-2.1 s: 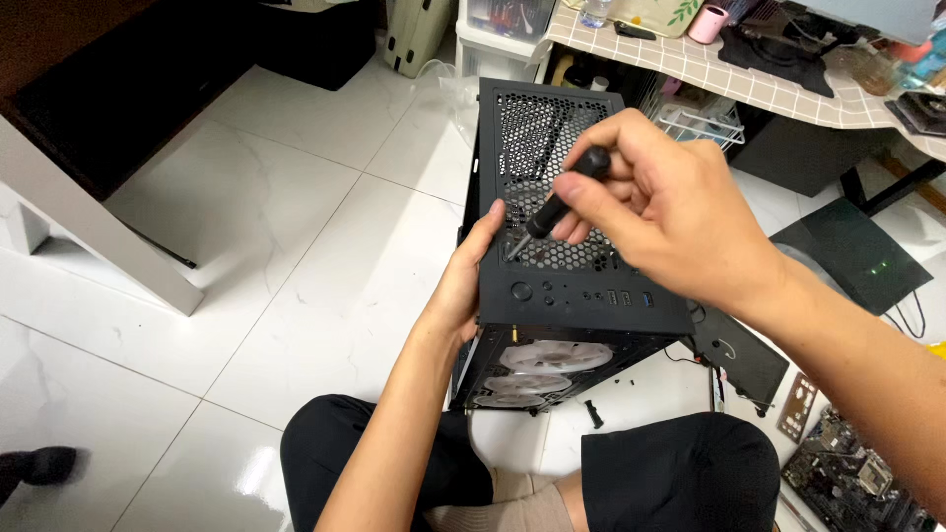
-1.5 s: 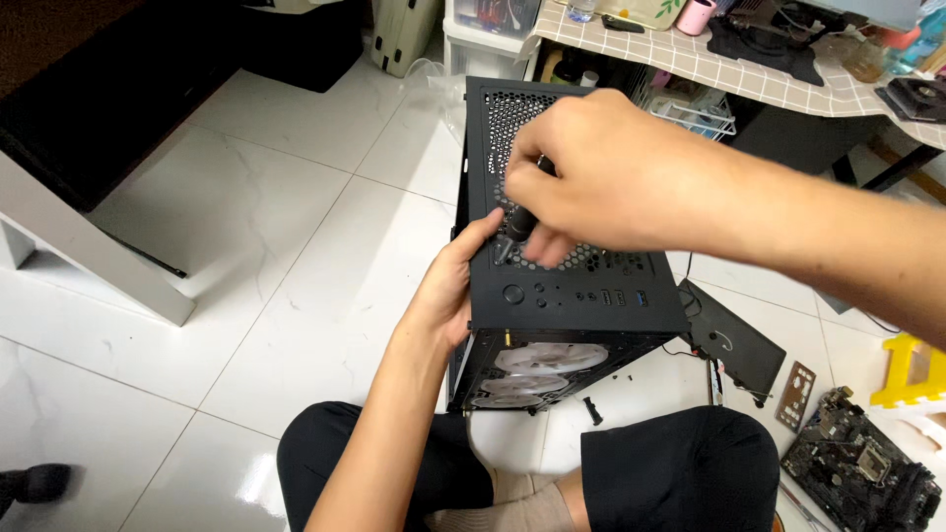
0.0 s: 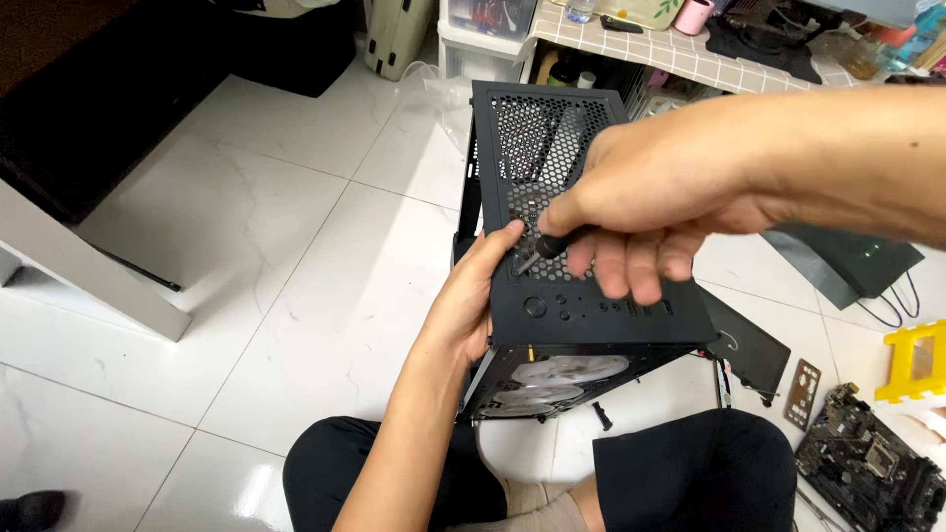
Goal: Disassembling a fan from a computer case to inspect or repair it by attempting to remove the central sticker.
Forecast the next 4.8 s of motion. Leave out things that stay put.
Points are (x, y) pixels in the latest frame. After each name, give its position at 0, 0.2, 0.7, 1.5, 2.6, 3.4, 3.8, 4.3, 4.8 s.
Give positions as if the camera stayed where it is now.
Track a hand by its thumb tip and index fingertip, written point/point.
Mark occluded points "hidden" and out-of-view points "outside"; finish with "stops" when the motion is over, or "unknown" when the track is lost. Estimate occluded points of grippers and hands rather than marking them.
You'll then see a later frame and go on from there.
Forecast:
black-handled screwdriver: (559, 238) (556, 233) (553, 247) (537, 255) (544, 257) (508, 256) (535, 249) (527, 264) (514, 267)
white case fan with rainbow sticker: (544, 236) (542, 236) (543, 235) hidden hidden hidden hidden (463, 268) (380, 315)
left hand: (520, 222)/(532, 223) (518, 223)/(521, 220) (522, 233)/(529, 212) (534, 241)/(535, 210) (528, 248)/(534, 246) (462, 198)/(527, 222) (466, 219)/(499, 233) (457, 237)/(505, 250) (325, 316)/(368, 294)
right hand: (538, 223)/(584, 278) (543, 211)/(570, 269) (555, 263)/(645, 238) (561, 215)/(581, 209) (577, 215)/(576, 232) (500, 283)/(518, 255) (512, 262)/(516, 257) (517, 273)/(515, 263) (511, 276)/(499, 262)

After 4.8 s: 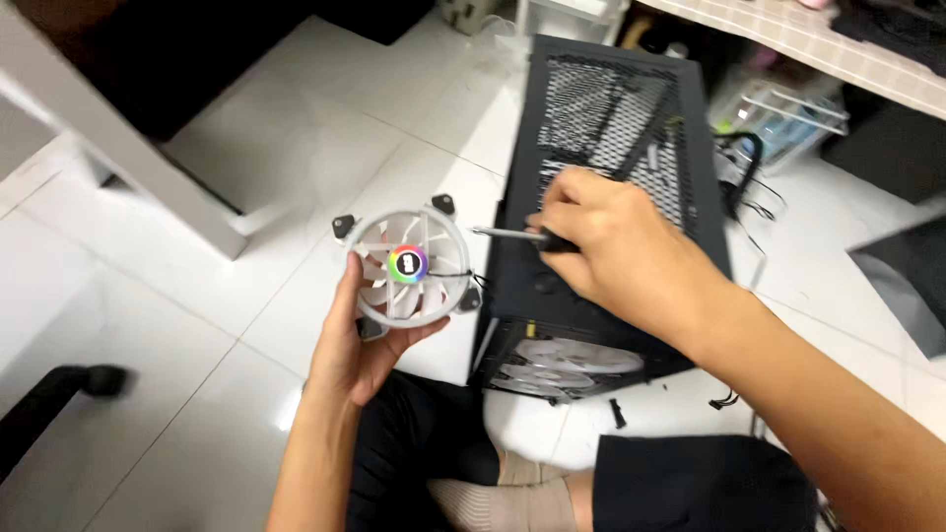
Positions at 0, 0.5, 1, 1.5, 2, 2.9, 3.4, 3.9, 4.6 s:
black-handled screwdriver: (548, 239) (588, 241) (548, 466) (550, 475) (603, 470) (605, 482) (596, 482) (594, 460) (582, 477)
white case fan with rainbow sticker: (408, 266) (375, 363) (399, 444) (407, 462) (455, 468) (472, 456) (482, 450) (481, 443) (460, 448)
left hand: (354, 257)/(401, 244) (314, 377)/(374, 321) (348, 458)/(406, 402) (404, 507)/(423, 424) (436, 480)/(459, 470) (462, 471)/(484, 458) (472, 469)/(499, 455) (467, 465)/(494, 446) (374, 457)/(464, 416)
right hand: (543, 248)/(533, 231) (543, 245)/(547, 244) (509, 452)/(509, 450) (509, 455)/(510, 456) (564, 448)/(554, 446) (592, 482)/(563, 456) (574, 469)/(571, 454) (561, 454)/(572, 450) (536, 464)/(525, 420)

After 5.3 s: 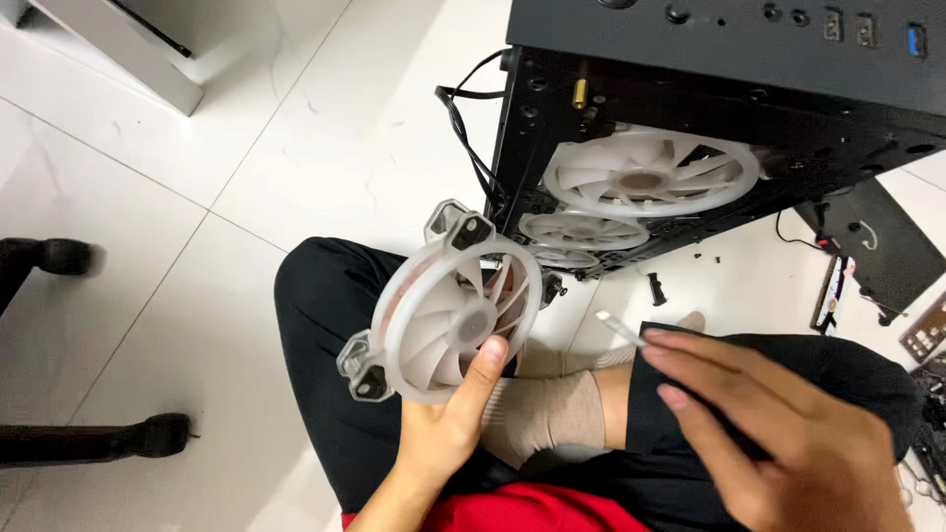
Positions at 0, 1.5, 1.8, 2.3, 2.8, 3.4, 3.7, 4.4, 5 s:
black-handled screwdriver: (658, 355) (655, 368) (653, 375) (636, 380) (649, 380) (631, 320) (613, 300) (619, 317) (606, 316)
white case fan with rainbow sticker: (455, 318) (491, 338) (491, 336) (492, 348) (470, 326) (433, 339) (457, 344) (444, 387) (433, 341)
left hand: (495, 345)/(488, 311) (521, 373)/(520, 332) (526, 377)/(514, 311) (520, 381)/(518, 330) (498, 355)/(498, 309) (384, 330)/(430, 323) (415, 337)/(430, 327) (329, 355)/(441, 289) (352, 329)/(453, 290)
right hand: (671, 385)/(644, 356) (656, 350)/(621, 373) (653, 355)/(686, 402) (628, 400)/(627, 360) (629, 393)/(635, 366) (624, 332)/(630, 323) (629, 315)/(624, 307) (633, 339)/(636, 322) (610, 347)/(611, 337)

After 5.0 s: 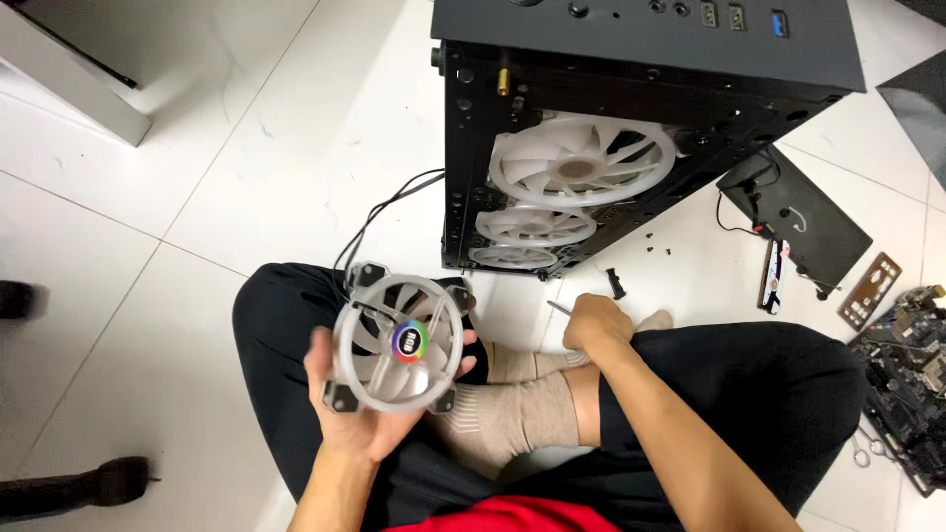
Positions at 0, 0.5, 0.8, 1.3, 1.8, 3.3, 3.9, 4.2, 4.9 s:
black-handled screwdriver: (573, 315) (547, 324) (546, 311) (539, 326) (546, 318) (580, 308) (580, 303) (574, 316) (574, 306)
white case fan with rainbow sticker: (402, 343) (435, 347) (413, 345) (431, 342) (477, 325) (502, 312) stops
left hand: (318, 336)/(418, 291) (380, 343)/(420, 319) (393, 326)/(409, 311) (400, 337)/(390, 293) (468, 326)/(456, 313) (540, 272)/(549, 279) (546, 270)/(557, 273) (539, 267)/(550, 271) (475, 288)/(477, 291)
right hand: (580, 344)/(580, 335) (537, 328)/(543, 339) (517, 320)/(526, 324) (510, 342)/(513, 330) (513, 330)/(519, 325) (589, 297)/(567, 294) (567, 294)/(571, 278) (578, 288)/(556, 281) (587, 303)/(567, 294)

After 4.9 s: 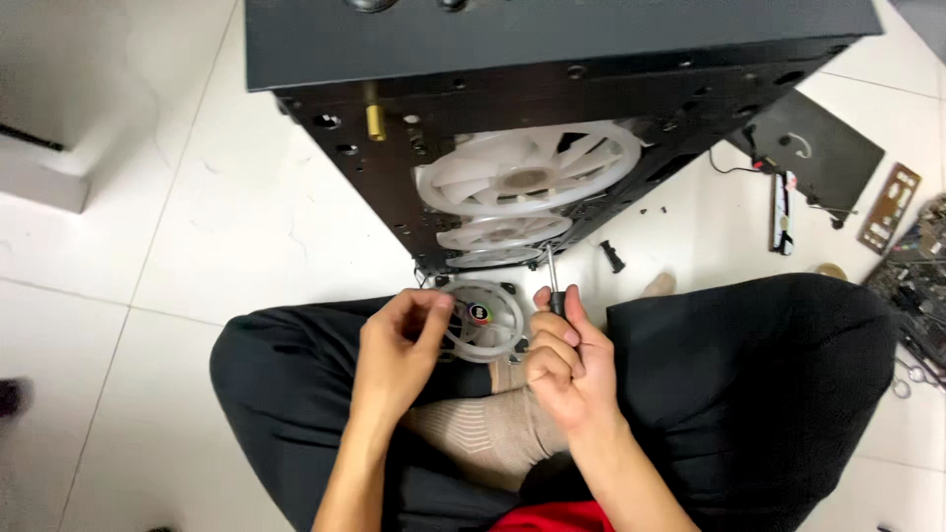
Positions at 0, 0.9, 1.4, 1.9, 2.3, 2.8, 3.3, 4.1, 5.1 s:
black-handled screwdriver: (557, 300) (565, 348) (624, 357) (516, 365) (513, 361) (555, 362) (564, 383) (559, 376) (566, 363)
white case fan with rainbow sticker: (479, 318) (472, 320) (496, 352) (493, 420) (488, 419) (481, 385) (490, 389) (482, 392) (487, 379)
left hand: (446, 304)/(450, 305) (459, 302)/(423, 342) (470, 371)/(475, 373) (465, 422)/(481, 397) (481, 427)/(489, 385) (483, 409)/(472, 320) (494, 424)/(477, 318) (476, 430)/(489, 332) (519, 388)/(509, 333)
right hand: (572, 293)/(547, 289) (529, 360)/(519, 352) (571, 368)/(570, 363) (488, 369)/(492, 362) (482, 360)/(485, 358) (512, 352)/(518, 343) (531, 369)/(538, 365) (522, 371)/(527, 364) (525, 370)/(530, 353)

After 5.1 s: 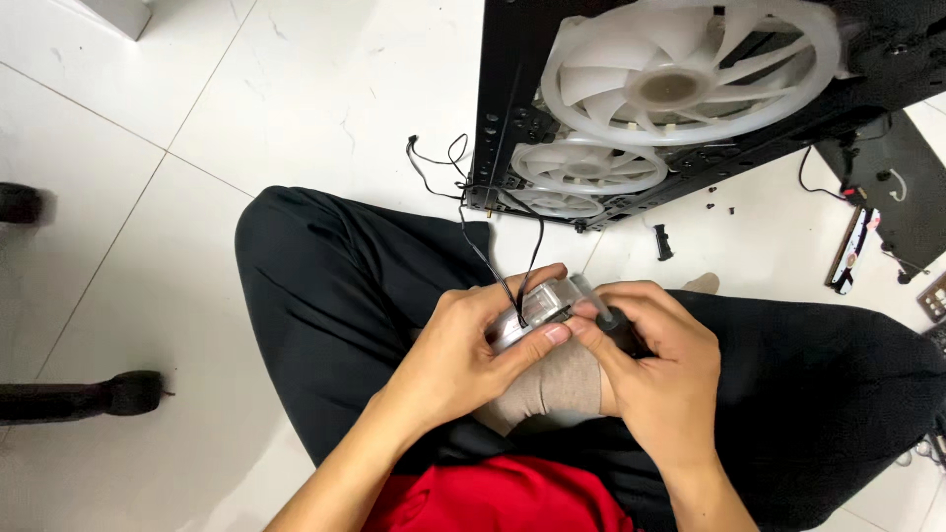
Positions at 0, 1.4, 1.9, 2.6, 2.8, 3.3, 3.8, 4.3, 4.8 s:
black-handled screwdriver: (615, 325) (625, 356) (638, 351) (665, 376) (666, 371) (661, 383) (651, 375) (659, 366) (658, 377)
white case fan with rainbow sticker: (529, 318) (535, 347) (543, 307) (557, 326) (560, 324) (554, 321) (555, 311) (561, 317) (557, 321)
left hand: (566, 334)/(567, 277) (535, 301)/(543, 278) (559, 308)/(546, 229) (592, 332)/(544, 344) (592, 330)/(539, 344) (589, 328)/(534, 339) (586, 322)/(571, 324) (592, 327)/(587, 304) (590, 330)/(592, 276)
right hand: (569, 320)/(578, 306) (620, 369)/(619, 335) (637, 374)/(640, 328) (674, 374)/(625, 372) (658, 382)/(658, 350) (671, 366)/(630, 379) (663, 358)/(620, 376) (647, 376)/(655, 342) (639, 384)/(655, 340)

